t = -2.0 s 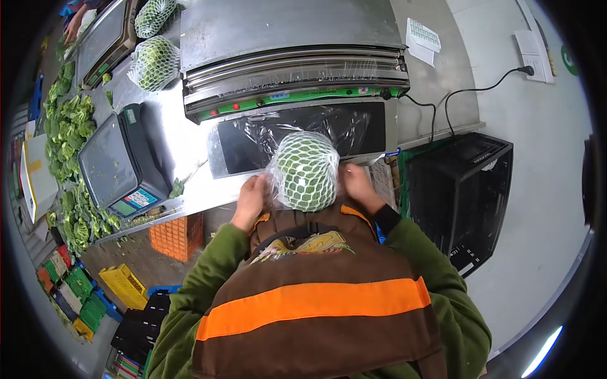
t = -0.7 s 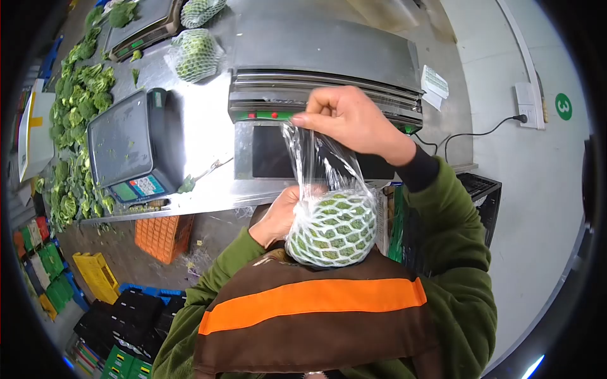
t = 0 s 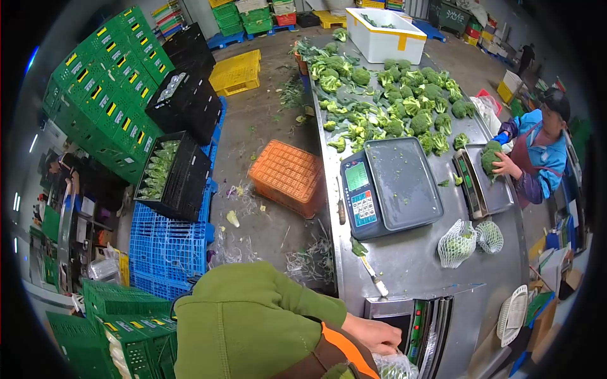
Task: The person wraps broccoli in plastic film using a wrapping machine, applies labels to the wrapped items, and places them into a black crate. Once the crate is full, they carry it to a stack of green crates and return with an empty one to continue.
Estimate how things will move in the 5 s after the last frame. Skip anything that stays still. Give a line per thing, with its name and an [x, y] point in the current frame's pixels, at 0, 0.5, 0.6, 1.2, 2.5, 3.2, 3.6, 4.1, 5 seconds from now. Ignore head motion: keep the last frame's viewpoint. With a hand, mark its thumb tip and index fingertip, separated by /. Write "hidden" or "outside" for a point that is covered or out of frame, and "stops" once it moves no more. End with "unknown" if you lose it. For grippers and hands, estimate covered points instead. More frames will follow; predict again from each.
broccoli in white foam net: [394, 368] outside outside outside hidden hidden outside stops
broccoli in white foam net: [457, 244] [457, 244] [457, 244] [457, 244] [457, 244] [491, 310] [461, 353] stops
left hand: [393, 354]/[388, 349] outside outside outside [449, 256]/[443, 227] [488, 313]/[485, 304] [466, 343]/[461, 329] [437, 325]/[440, 327] [453, 346]/[480, 351]
right hand: [401, 354]/[402, 351] outside outside outside [490, 294]/[497, 288] [507, 301]/[510, 299] [475, 365]/[470, 363] outside [455, 368]/[473, 360]

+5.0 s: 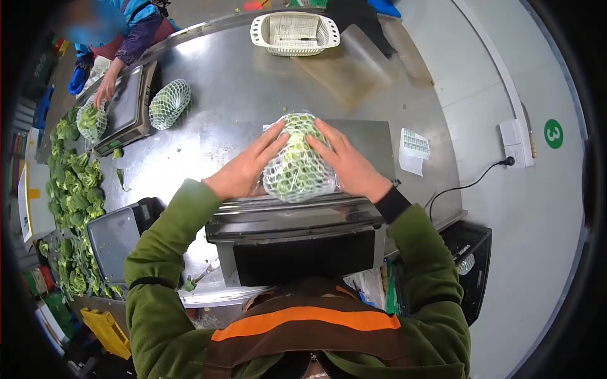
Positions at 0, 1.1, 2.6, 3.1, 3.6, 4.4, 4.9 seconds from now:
broccoli in white foam net: [299, 159] [310, 289] [313, 339] [304, 333] [384, 311] [464, 281] [462, 285]
left hand: [275, 186]/[291, 135] [269, 290]/[269, 294] [299, 316]/[313, 312] [294, 324]/[294, 307] [382, 335]/[389, 312] [442, 309]/[448, 305] [426, 302]/[432, 295]
right hand: [325, 165]/[312, 138] [361, 284]/[363, 287] [303, 324]/[314, 321] [309, 333]/[304, 318] [401, 349]/[428, 311] [462, 283]/[470, 284] [479, 280]/[483, 280]

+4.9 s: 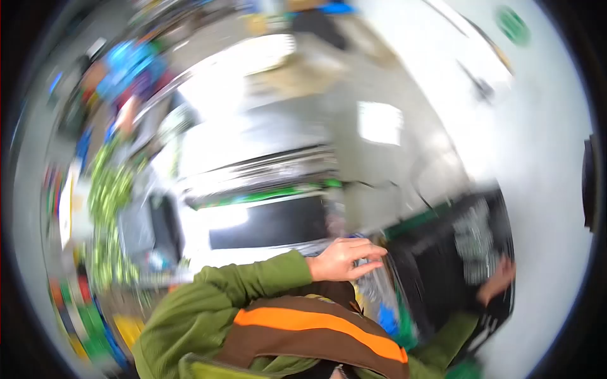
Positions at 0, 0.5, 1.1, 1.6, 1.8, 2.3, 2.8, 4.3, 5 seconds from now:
broccoli in white foam net: [172, 160] [172, 160] [165, 142] [250, 136] [254, 132] [254, 132] [254, 132] [264, 253] [285, 267]
left hand: [376, 264]/[382, 253] [166, 189]/[156, 189] [150, 157]/[155, 157] [225, 152]/[224, 150] [193, 161]/[193, 160] [199, 186]/[199, 182] [204, 93]/[203, 89] [217, 252]/[219, 260] [262, 266]/[265, 258]
right hand: [500, 255]/[509, 256] [188, 131]/[191, 119] [167, 144]/[159, 120] [228, 129]/[220, 111] [261, 130]/[266, 110] [281, 167]/[282, 164] [280, 86]/[281, 87] [278, 243]/[288, 248] [282, 258]/[280, 256]

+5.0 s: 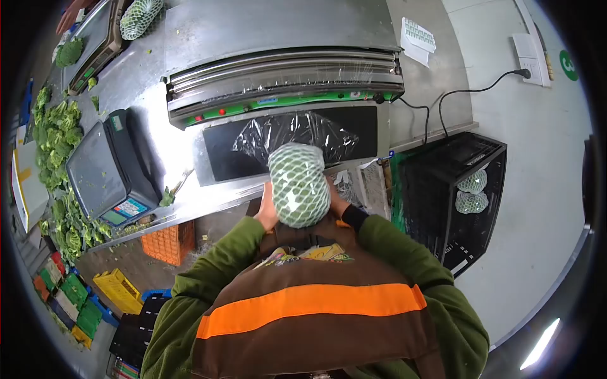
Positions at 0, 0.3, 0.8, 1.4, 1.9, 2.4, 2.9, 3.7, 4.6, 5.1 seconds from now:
broccoli in white foam net: [299, 185] [298, 211] [292, 238] [288, 244] [418, 215] [483, 247] [476, 222] hidden hidden [494, 231]
broccoli in white foam net: [141, 16] [141, 16] [141, 16] [141, 16] [141, 16] [141, 16] [141, 16] [141, 16] outside [266, 10]
left hand: [293, 193]/[293, 182] [304, 209]/[300, 182] [291, 215]/[293, 182] [287, 230]/[294, 190] [403, 227]/[404, 198] [464, 251]/[480, 240] [456, 242]/[461, 236] [217, 83]/[219, 77] [116, 15]/[117, 21] [276, 34]/[250, 39]
right hand: [309, 178]/[302, 175] [307, 192]/[297, 193] [313, 194]/[306, 198] [284, 227]/[276, 217] [408, 268]/[444, 215] [470, 242]/[479, 251] [462, 217]/[472, 225] [466, 99]/[471, 91] outside outside

